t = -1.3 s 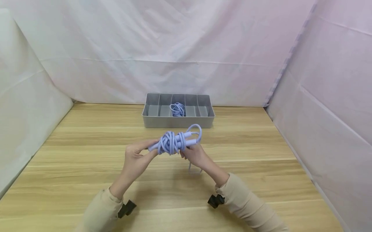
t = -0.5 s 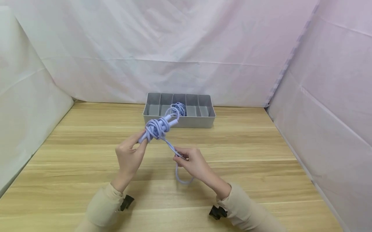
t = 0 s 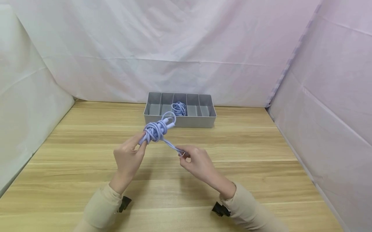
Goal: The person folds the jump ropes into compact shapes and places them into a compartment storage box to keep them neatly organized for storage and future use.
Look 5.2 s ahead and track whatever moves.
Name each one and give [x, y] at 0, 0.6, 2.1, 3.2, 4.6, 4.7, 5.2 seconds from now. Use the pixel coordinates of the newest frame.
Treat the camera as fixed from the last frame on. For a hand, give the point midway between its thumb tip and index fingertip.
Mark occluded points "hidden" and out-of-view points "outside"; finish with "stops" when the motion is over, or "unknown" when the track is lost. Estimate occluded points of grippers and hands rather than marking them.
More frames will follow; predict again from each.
light blue bundled jump rope: [156, 131] [168, 154] [165, 143] [168, 145] stops
left hand: [144, 137] [159, 154] [158, 152] [163, 155] [157, 156] stops
right hand: [178, 154] [179, 150] [178, 143] [180, 147] [177, 142] [177, 141] [180, 139]

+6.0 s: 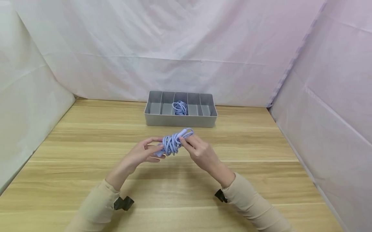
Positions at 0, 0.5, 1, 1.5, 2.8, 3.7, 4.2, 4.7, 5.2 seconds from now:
left hand: [163, 144] [165, 144] [165, 146] [164, 145] [167, 147] [169, 149] [167, 149] [165, 150] [168, 146]
right hand: [182, 141] [182, 143] [179, 145] [178, 146] [175, 150] [172, 154] [168, 152] [171, 149] [175, 140]

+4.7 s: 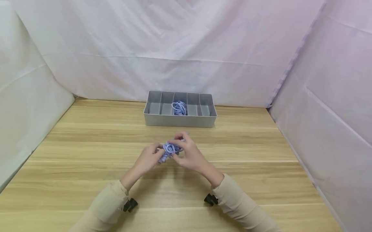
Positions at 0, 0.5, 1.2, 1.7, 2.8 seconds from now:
light blue bundled jump rope: [171, 150] [175, 140] [182, 121] [191, 111] [194, 106]
left hand: [164, 150] [167, 146] [178, 127] [187, 117] [192, 111]
right hand: [170, 149] [173, 140] [181, 126] [191, 113] [194, 107]

